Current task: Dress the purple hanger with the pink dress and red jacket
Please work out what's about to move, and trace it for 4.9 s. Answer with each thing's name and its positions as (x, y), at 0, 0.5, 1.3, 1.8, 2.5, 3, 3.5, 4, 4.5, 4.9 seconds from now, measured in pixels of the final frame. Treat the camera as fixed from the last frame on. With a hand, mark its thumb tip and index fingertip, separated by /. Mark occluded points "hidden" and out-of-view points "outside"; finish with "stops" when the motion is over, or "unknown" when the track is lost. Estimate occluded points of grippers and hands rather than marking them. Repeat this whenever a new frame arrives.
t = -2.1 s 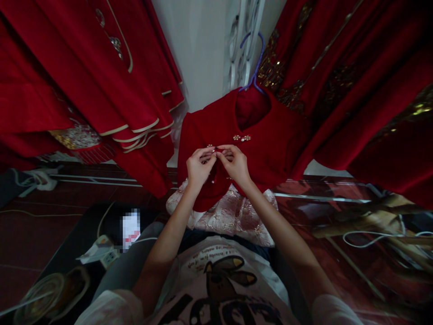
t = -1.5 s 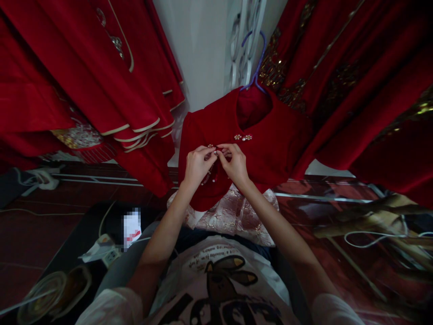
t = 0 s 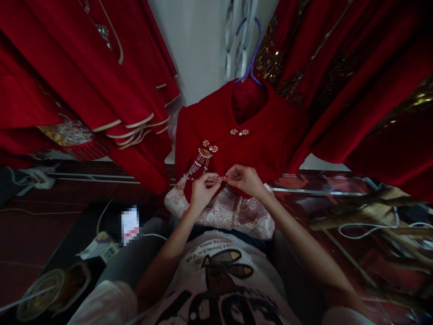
left hand: (222, 181)/(220, 178) (221, 178)/(221, 176) (222, 180)/(220, 177) (221, 182)/(220, 177) (219, 181)/(219, 178) (205, 172)/(206, 170) (222, 181)/(220, 179) (212, 152)/(213, 143) (217, 149)/(219, 149) (243, 134)/(243, 128)
right hand: (226, 181)/(227, 178) (227, 179)/(228, 176) (227, 179)/(229, 176) (225, 178)/(226, 176) (225, 179)/(224, 176) (239, 167)/(238, 167) (224, 180)/(226, 178) (233, 183)/(235, 180) (243, 173)/(242, 172) (245, 172)/(243, 170)

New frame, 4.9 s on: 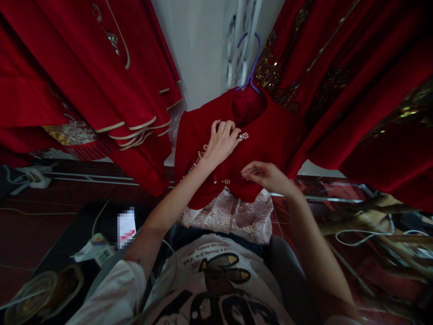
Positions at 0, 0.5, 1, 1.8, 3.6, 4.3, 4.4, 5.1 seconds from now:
red jacket with flower clasps: (239, 151) (239, 152) (239, 153) (237, 118) (183, 176) stops
pink brocade dress: (227, 215) (227, 215) (227, 215) (227, 215) (227, 215) (227, 215) (227, 215) (226, 187)
left hand: (242, 139)/(242, 133) (244, 138)/(244, 137) (244, 132)/(239, 133) (192, 114)/(192, 115) unknown
right hand: (244, 175)/(242, 174) (243, 175)/(240, 174) (249, 125)/(246, 120) (284, 102)/(289, 119) (285, 178)/(279, 172) (295, 136)/(297, 123) (301, 129)/(307, 116) (267, 164)/(275, 151)

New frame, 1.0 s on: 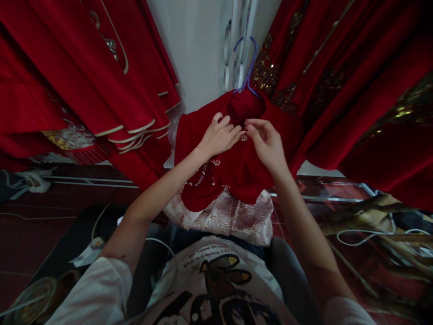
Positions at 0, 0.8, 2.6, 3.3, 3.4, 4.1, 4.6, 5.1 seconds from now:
red jacket with flower clasps: (237, 155) (234, 121) (180, 179) stops
pink brocade dress: (223, 215) (223, 215) (223, 215) (223, 215) (223, 215) (225, 189) stops
left hand: (242, 134)/(237, 135) (190, 117)/(191, 118) unknown
right hand: (246, 127)/(243, 123) (281, 104)/(287, 120) (283, 179)/(277, 173) (292, 138)/(294, 125) (298, 130)/(303, 118) (266, 165)/(273, 152) (267, 158)/(273, 158) (276, 158)/(272, 163)

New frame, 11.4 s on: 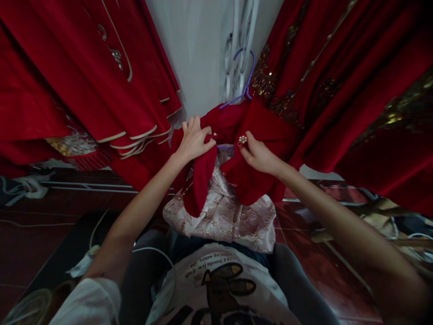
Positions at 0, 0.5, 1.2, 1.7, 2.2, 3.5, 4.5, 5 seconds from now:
red jacket with flower clasps: (247, 131) (237, 141) (238, 145) (238, 154) (240, 157) (237, 157) (235, 154) (235, 152)
left hand: (213, 139)/(210, 137) (228, 170)/(234, 159) (231, 149)/(229, 145) (230, 151)/(233, 147) (237, 150)/(235, 150) (207, 159)/(210, 158) (205, 160)/(204, 161) (207, 165)/(206, 160)
right hand: (241, 147)/(239, 142) (241, 156)/(241, 151) (242, 151)/(243, 139) (241, 146)/(238, 140) (242, 146)/(241, 143) (255, 174)/(259, 157) (212, 169)/(209, 160) (210, 163)/(207, 160)

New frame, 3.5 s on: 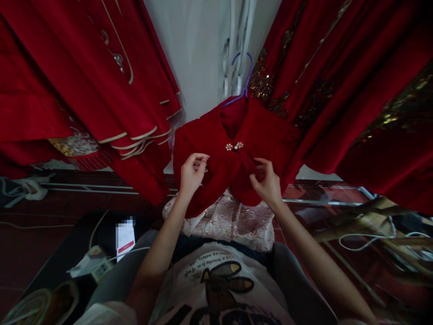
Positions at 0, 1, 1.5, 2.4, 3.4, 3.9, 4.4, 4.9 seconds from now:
left hand: (206, 159)/(208, 158) (203, 160)/(203, 162) (206, 165)/(205, 160) (199, 175)/(198, 171) (213, 191)/(211, 188) (212, 192)/(211, 189) (208, 190)/(207, 187) (214, 189)/(213, 189)
right hand: (253, 173)/(256, 157) (211, 169)/(208, 160) (209, 163)/(206, 160) (222, 171)/(218, 168) (215, 189)/(216, 187) (216, 188)/(216, 188) (229, 178)/(227, 179) (217, 190)/(220, 188)

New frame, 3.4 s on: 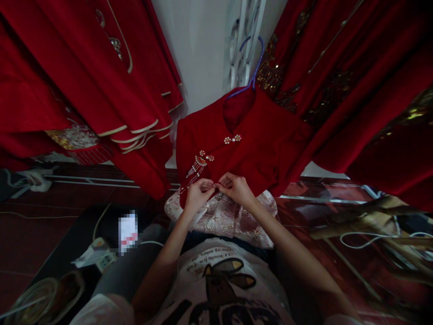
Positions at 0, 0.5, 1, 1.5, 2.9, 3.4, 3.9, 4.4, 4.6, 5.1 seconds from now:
red jacket with flower clasps: (237, 152) (237, 152) (237, 151) (237, 151) (238, 151) (238, 151) (240, 153) (237, 155) (236, 156) (241, 116)
left hand: (215, 188)/(214, 184) (215, 188)/(214, 185) (211, 186)/(210, 183) (217, 186)/(215, 185) (209, 159)/(210, 157) (213, 156)/(213, 155) (239, 143)/(236, 139) (240, 141)/(239, 139) (232, 142)/(228, 140) (201, 119)/(198, 122)
right hand: (218, 186)/(219, 184) (219, 185)/(219, 185) (233, 175)/(231, 175) (220, 187)/(223, 185) (224, 189)/(226, 188) (226, 188)/(227, 186) (236, 191)/(234, 190) (246, 154)/(243, 150) (235, 133)/(234, 120) (272, 121)/(291, 114)

